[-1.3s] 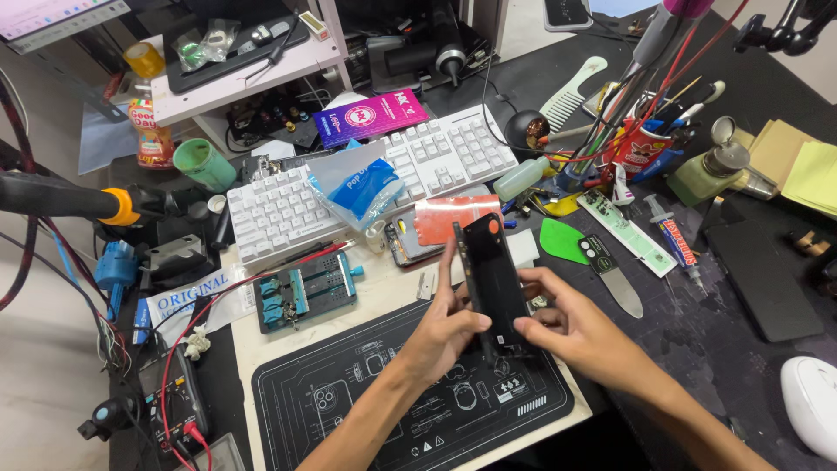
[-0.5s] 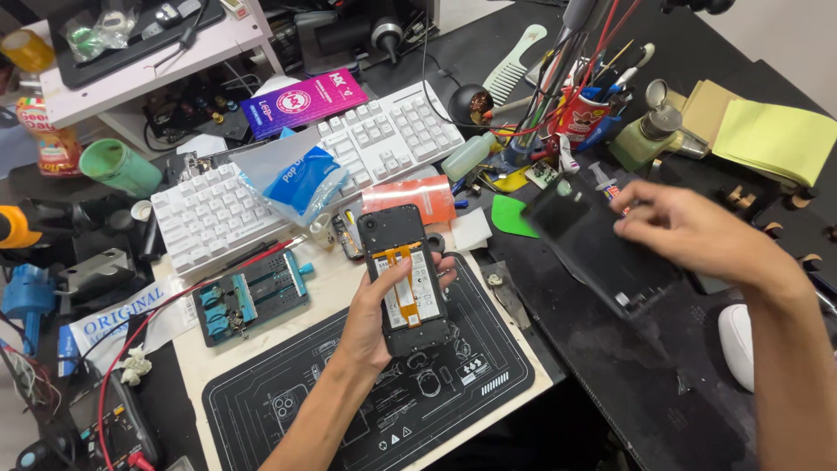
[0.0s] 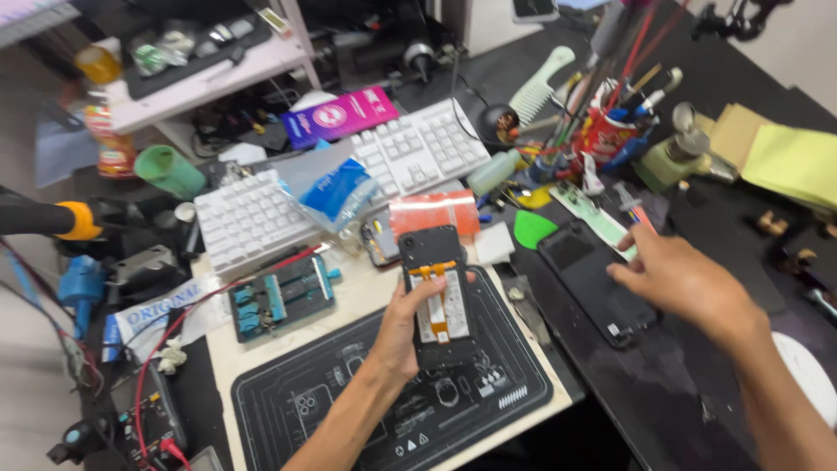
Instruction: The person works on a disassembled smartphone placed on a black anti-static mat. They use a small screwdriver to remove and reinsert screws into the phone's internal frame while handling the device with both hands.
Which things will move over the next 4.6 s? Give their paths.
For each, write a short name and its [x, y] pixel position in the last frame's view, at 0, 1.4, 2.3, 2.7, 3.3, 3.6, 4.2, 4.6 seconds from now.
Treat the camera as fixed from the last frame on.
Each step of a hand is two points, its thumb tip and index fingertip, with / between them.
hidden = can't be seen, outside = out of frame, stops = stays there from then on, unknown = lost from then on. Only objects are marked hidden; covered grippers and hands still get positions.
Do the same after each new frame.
opened smartphone with exposed battery: [438, 297] [458, 289] [450, 335] [452, 336] [454, 344] [454, 344] [519, 261] [550, 255]
left hand: [443, 280]/[453, 262] [463, 284]/[464, 269] [418, 253]/[427, 235] [424, 258]/[433, 241] [439, 264]/[450, 249] [440, 264]/[449, 248] [420, 305]/[420, 276] [487, 419]/[480, 349]
right hand: [611, 269]/[627, 247] [470, 327]/[477, 268] [457, 377]/[454, 297] [456, 374]/[452, 293] [461, 384]/[458, 312] [463, 384]/[461, 307] [521, 288]/[506, 254] [547, 265]/[518, 246]

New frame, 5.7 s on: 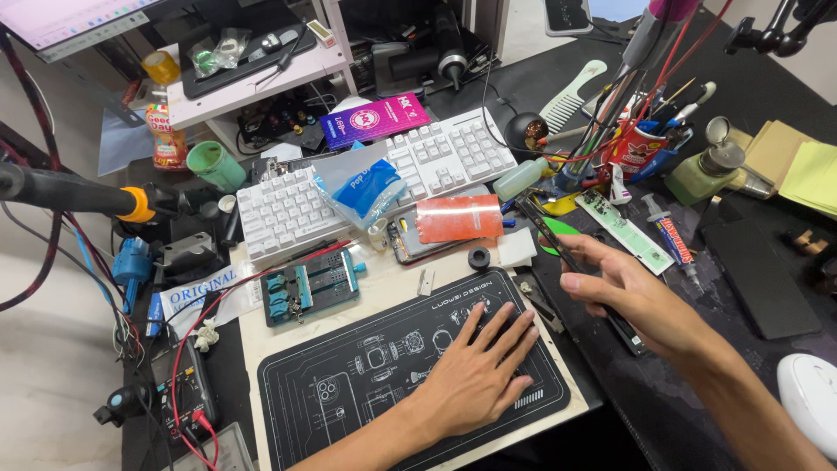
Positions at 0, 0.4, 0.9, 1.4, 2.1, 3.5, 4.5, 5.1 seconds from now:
opened smartphone with exposed battery: [575, 268] [577, 269] [574, 271] [575, 267] [573, 267] [368, 300] [382, 348] [362, 356]
left hand: [530, 382]/[533, 329] [552, 365]/[555, 309] [484, 449]/[500, 386] [539, 390]/[543, 328] [524, 352]/[495, 288] [351, 279]/[364, 270] [369, 324]/[382, 316] [349, 333]/[361, 328]
right hand: [566, 281]/[547, 242] [563, 285]/[549, 245] [561, 284]/[549, 243] [562, 281]/[552, 244] [564, 284]/[553, 243] outside/[405, 393] [454, 370]/[436, 318] [411, 401]/[391, 356]

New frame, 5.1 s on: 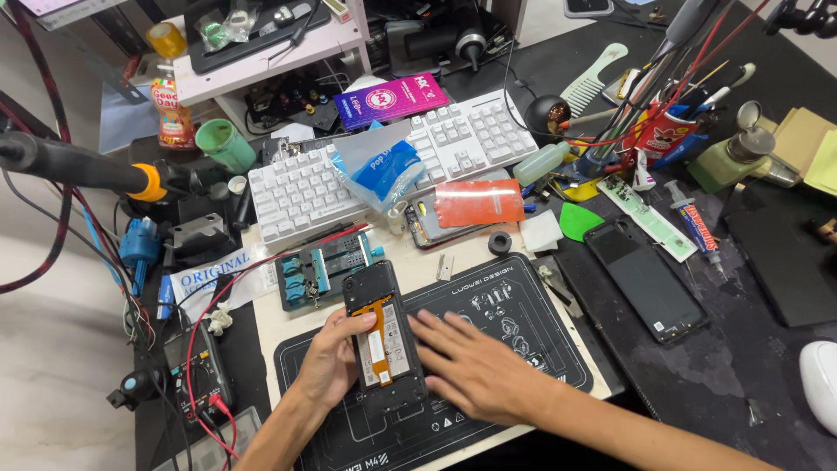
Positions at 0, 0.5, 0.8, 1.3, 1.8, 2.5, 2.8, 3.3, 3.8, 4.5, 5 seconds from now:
opened smartphone with exposed battery: [383, 340] [388, 342] [389, 343] [390, 345] [391, 344] [402, 342] [446, 336] [506, 316] [487, 330] [503, 330] [503, 330]
small clear plastic wrapper: [560, 290] [560, 290] [560, 290] [560, 290] [586, 272] [584, 281] stops
left hand: [371, 317]/[381, 313] [374, 320]/[388, 315] [376, 322]/[388, 315] [378, 324]/[391, 318] [379, 324]/[393, 317] [396, 318]/[407, 310] [440, 314]/[449, 310] [481, 313]/[494, 305] [439, 282]/[451, 275] [706, 390]/[759, 368] [721, 270]/[812, 309]
right hand: [434, 385]/[413, 340] [509, 323]/[507, 273] [437, 397]/[422, 347] [496, 338]/[485, 293] [524, 355]/[514, 296] [510, 365]/[492, 317] [560, 334]/[541, 298] [513, 364]/[514, 278] [511, 376]/[498, 299] [773, 269]/[639, 256] [708, 362]/[684, 332]

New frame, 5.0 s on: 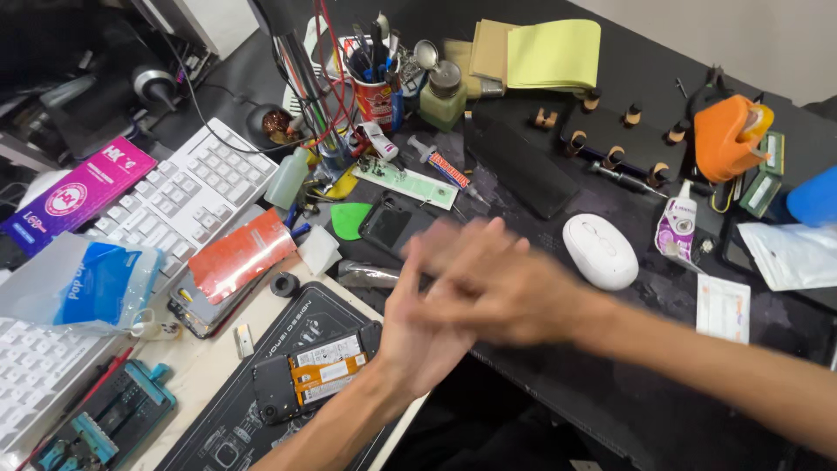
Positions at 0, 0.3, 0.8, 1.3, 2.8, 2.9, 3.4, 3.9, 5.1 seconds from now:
opened smartphone with exposed battery: [320, 372] [320, 372] [320, 372] [330, 374] [302, 367] stops
small precision screwdriver: [625, 179] [610, 169] [595, 179] [405, 225] [166, 384] [164, 385] [184, 392] [201, 388] [177, 412]
left hand: [415, 239]/[501, 227] [466, 225]/[528, 223] [496, 249]/[520, 260] [333, 388]/[313, 354] [271, 414]/[219, 362] [263, 408]/[217, 365] [234, 398]/[212, 371] [193, 387]/[190, 366] [226, 397]/[222, 385]
right hand: [453, 317]/[419, 307] [586, 184]/[594, 172] [609, 198]/[618, 177] [422, 240]/[425, 213] [245, 362]/[224, 311] [239, 369]/[216, 321] [254, 382]/[229, 339] [268, 372]/[246, 338] [239, 393]/[232, 371]

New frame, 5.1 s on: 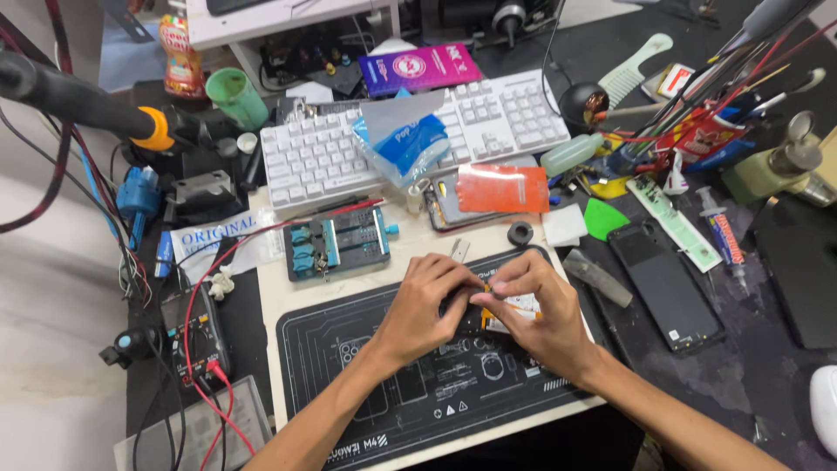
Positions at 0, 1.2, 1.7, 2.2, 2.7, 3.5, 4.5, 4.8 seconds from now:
opened smartphone with exposed battery: [504, 311] [508, 314] [510, 311] [509, 315] [509, 312] [515, 317] [562, 322] [562, 322]
black phone back cover: [666, 285] [666, 285] [666, 285] [666, 285] [666, 285] [666, 285] [713, 308] [719, 308]
small precision screwdriver: [489, 287] [489, 290] [487, 287] [488, 287] [487, 291] [502, 289] outside outside
left hand: [470, 298]/[473, 287] [474, 305]/[482, 290] [475, 309]/[480, 292] [477, 317]/[478, 296] [480, 319]/[480, 298] [481, 313]/[480, 296] [709, 308]/[711, 295] [656, 311]/[745, 265]
right hand: [485, 303]/[501, 284] [492, 302]/[504, 283] [494, 308]/[504, 288] [495, 303]/[499, 287] [492, 310]/[497, 293] [508, 307]/[509, 291] outside outside

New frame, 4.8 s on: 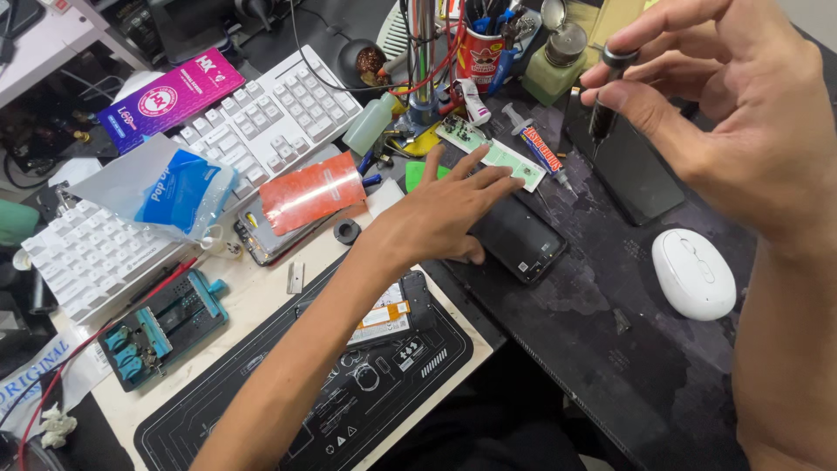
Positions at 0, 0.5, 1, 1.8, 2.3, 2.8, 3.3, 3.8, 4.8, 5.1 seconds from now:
black phone back cover: [511, 232] [546, 265] [570, 288] [543, 285] stops
small precision screwdriver: [605, 105] [607, 100] [601, 106] [586, 119] [570, 121] [558, 126] [550, 134] [545, 139] stops
green plastic pry pick: [420, 177] [420, 177] [420, 177] [405, 181] [394, 185] [394, 189] [415, 200] stops
flat metal pry blade with black grip: hidden [468, 193] [468, 193] [464, 199] [436, 180] [431, 177] [424, 182] stops
folded white wipe: [385, 198] [385, 198] [385, 198] [385, 198] [385, 198] [385, 198] [385, 198] [385, 200] [391, 212] [395, 212]
left hand: [469, 255]/[518, 182] [502, 262]/[552, 223] [530, 310]/[574, 245] [434, 200]/[462, 166] [443, 220]/[446, 206] [449, 227]/[452, 203] [406, 260]/[416, 249] [398, 248]/[411, 235] [402, 290]/[393, 293] [401, 293]/[407, 268]
right hand: [609, 85]/[637, 33] [616, 82]/[642, 37] [606, 84]/[634, 34] [591, 104]/[610, 55] [573, 107]/[592, 55] [561, 117]/[573, 71] [553, 124]/[563, 73] [550, 129]/[560, 79] [551, 127]/[561, 77] [547, 133]/[555, 81]

